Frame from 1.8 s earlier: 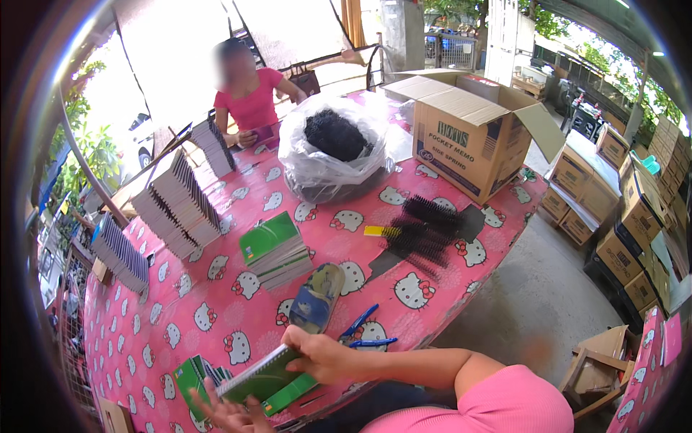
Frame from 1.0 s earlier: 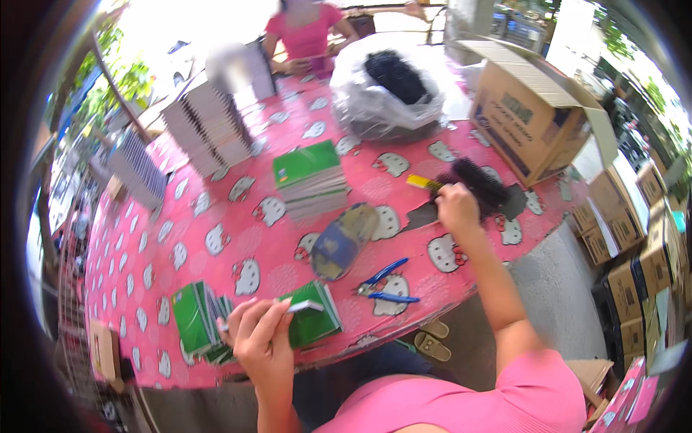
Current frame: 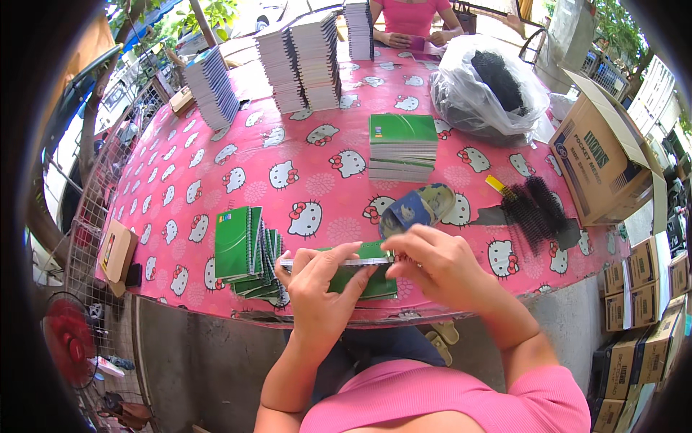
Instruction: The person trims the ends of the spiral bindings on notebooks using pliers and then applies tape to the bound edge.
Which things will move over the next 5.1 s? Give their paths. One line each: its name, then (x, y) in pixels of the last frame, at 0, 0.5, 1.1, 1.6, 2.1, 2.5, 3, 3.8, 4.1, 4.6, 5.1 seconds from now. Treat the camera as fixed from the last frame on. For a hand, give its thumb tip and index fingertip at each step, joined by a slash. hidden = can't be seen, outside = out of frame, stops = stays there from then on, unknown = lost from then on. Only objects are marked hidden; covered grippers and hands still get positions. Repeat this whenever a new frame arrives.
blue camouflage slipper: (416, 210) (418, 212) (409, 208) (390, 186) (382, 198) (407, 205) (414, 214) stops
blue-handled pliers: (438, 269) (438, 269) (438, 269) (438, 269) (438, 269) (438, 269) (439, 278) (405, 318) (455, 262) (475, 260) (475, 260)
green spiral notebook: (346, 271) (358, 272) (373, 260) (364, 246) (365, 251) (372, 252) (353, 257) (355, 259) (226, 225) (240, 239) (240, 239)
green spiral notebook: (370, 286) (370, 286) (370, 286) (370, 286) (370, 286) (370, 286) (370, 286) (370, 286) (370, 286) (370, 259) (378, 264)
black spiral coil: (387, 259) (424, 265) (396, 252) (391, 230) (376, 239) (374, 237) (380, 259) (387, 260) (253, 233) (259, 239) (259, 239)
left hand: (365, 269)/(358, 251) (374, 274)/(358, 257) (374, 257)/(357, 231) (343, 246)/(320, 222) (323, 252)/(312, 231) (336, 250)/(320, 233) (373, 291)/(365, 284) (369, 290)/(368, 291) (204, 250)/(202, 259) (215, 257)/(204, 254) (362, 268)/(353, 247)
right hand: (391, 266)/(394, 247) (444, 224)/(437, 193) (423, 209)/(424, 184) (405, 210)/(390, 187) (387, 220)/(377, 198) (434, 222)/(434, 202) (443, 298)/(448, 267) (433, 305)/(412, 317) (458, 269)/(470, 244) (408, 245)/(417, 228) (370, 274)/(381, 253)

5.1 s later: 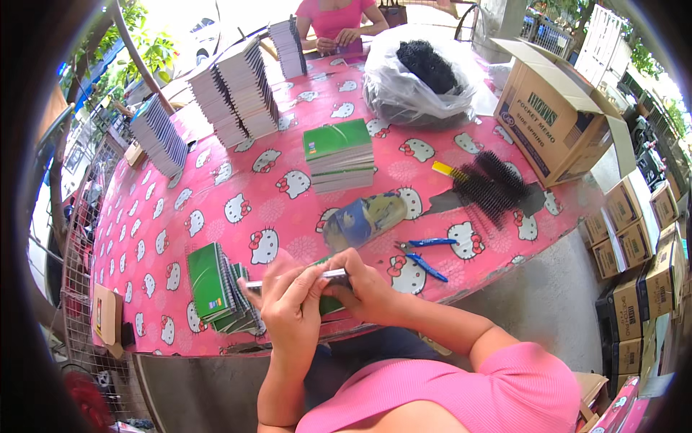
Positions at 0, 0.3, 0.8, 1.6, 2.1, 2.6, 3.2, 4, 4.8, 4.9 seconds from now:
green spiral notebook: (319, 281) (305, 285) (294, 287) (294, 291) (282, 302) (289, 296) (297, 293) (306, 289) stops
black spiral coil: hidden (471, 187) (341, 258) (337, 266) (328, 270) hidden hidden hidden hidden hidden
left hand: (316, 286)/(301, 268) (316, 283)/(309, 273) (324, 286)/(313, 275) (305, 301)/(259, 264) unknown
right hand: (329, 288)/(333, 266) (454, 201)/(462, 192) (365, 262)/(354, 249) (332, 276)/(337, 260) (324, 280)/(328, 264) (312, 287)/(318, 271) (304, 285)/(307, 266) (308, 287)/(312, 269) (318, 283)/(316, 267) (318, 284)/(318, 267)

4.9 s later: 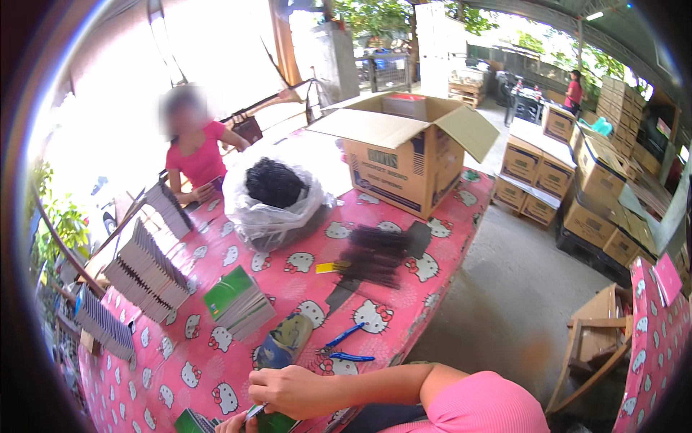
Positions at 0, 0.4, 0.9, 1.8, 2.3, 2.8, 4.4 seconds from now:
blue camouflage slipper: (283, 341) (283, 341) (283, 341) (283, 341) (283, 341) (282, 349) (243, 367)
green spiral notebook: (257, 415) (255, 412) (254, 414) (254, 419) (253, 422) (257, 414) (273, 402)
black spiral coil: hidden hidden hidden hidden (306, 361) (284, 389) (252, 401)
left hand: (251, 415)/(244, 413) (251, 414)/(238, 408) (251, 413)/(240, 406) (254, 412)/(241, 404) (255, 414)/(242, 410) (256, 416)/(237, 412) (248, 432)/(230, 424)
right hand: (268, 409)/(260, 398) (266, 406)/(263, 396) (267, 409)/(257, 396) (260, 413)/(253, 401) (262, 405)/(260, 400) (307, 349)/(294, 329) (264, 360)/(248, 350)

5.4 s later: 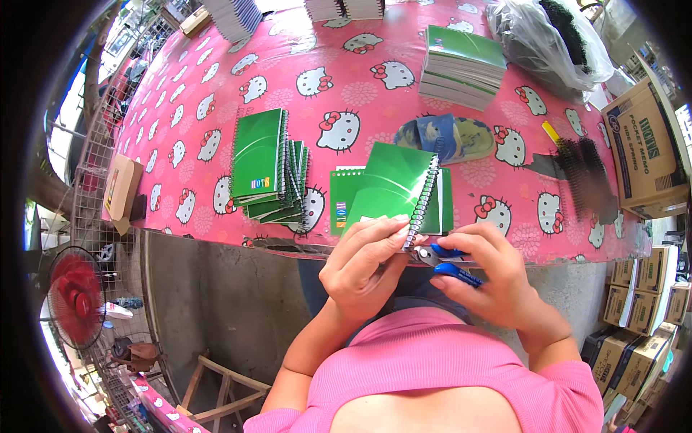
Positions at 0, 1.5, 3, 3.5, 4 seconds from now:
blue-handled pliers: (446, 263) (497, 209) stops
green spiral notebook: (391, 193) (246, 158) stops
green spiral notebook: (348, 198) (379, 193) (393, 202) (394, 206) (380, 202)
black spiral coil: (423, 201) (270, 152) stops
left hand: (411, 244)/(407, 233) (369, 207)/(351, 158) (404, 207)/(397, 187) (409, 210)/(400, 192) (402, 210)/(394, 185)
right hand: (439, 281)/(443, 242) (405, 198)/(415, 178) (447, 192)/(443, 176) (440, 210)/(428, 185) (437, 207)/(438, 182)

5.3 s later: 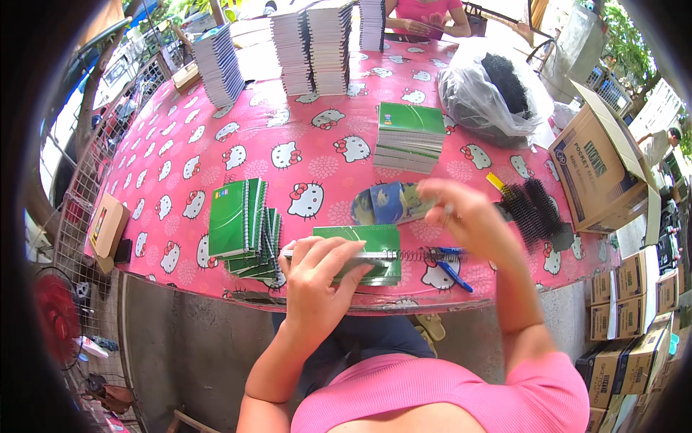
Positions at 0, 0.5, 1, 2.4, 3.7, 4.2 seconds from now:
blue camouflage slipper: (391, 204) (514, 183) (419, 208) (402, 201) stops
blue-handled pliers: (448, 263) (448, 263) (448, 263) (405, 290) hidden (458, 239)
green spiral notebook: (357, 261) (377, 250) (364, 248) (359, 240) (235, 216) (223, 242)
stack of green spiral notebooks: (245, 233) (245, 233) (245, 233) (245, 233) (262, 249) (250, 229)
black spiral coil: (416, 255) (441, 250) (412, 246) (383, 244) (256, 211) (207, 216)
left hand: (364, 263)/(359, 246) (395, 254)/(382, 238) (364, 242)/(350, 219) (369, 278)/(367, 269) (251, 236)/(243, 220) (173, 217)/(194, 221)
right hand: (424, 218)/(423, 189) (443, 202)/(440, 179) (426, 205)/(430, 186) (404, 303)/(405, 276) (241, 184)/(264, 175) (272, 173)/(290, 184)

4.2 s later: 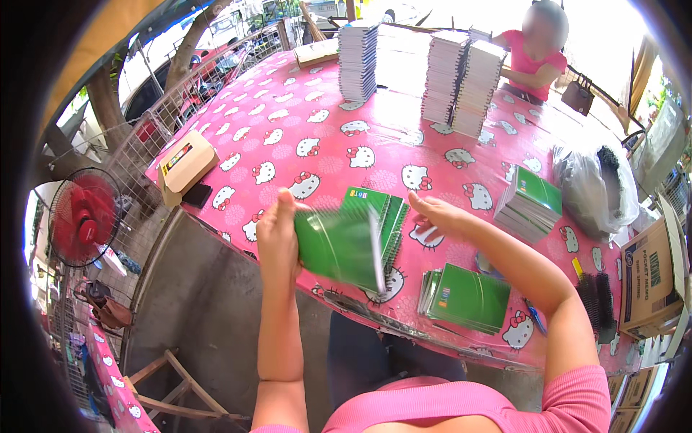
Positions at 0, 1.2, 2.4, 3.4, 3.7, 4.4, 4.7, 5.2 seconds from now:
green spiral notebook: (338, 244) (349, 227) hidden hidden hidden hidden hidden hidden
stack of green spiral notebooks: (362, 238) (357, 240) (585, 369) (576, 360) (568, 365) (564, 372) (570, 372) (615, 330)
left hand: (293, 198)/(310, 209) (348, 210)/(354, 220) (567, 388)/(592, 328) (555, 377)/(579, 325) (539, 384)/(583, 330) (542, 386)/(581, 338) (538, 390)/(581, 339) (591, 364)/(608, 282)
right hand: (403, 194)/(406, 207) (359, 207)/(367, 225) (549, 394)/(605, 377) (540, 381)/(594, 374) (526, 382)/(586, 370) (532, 368)/(570, 363) (544, 364)/(573, 357) (579, 330)/(592, 306)

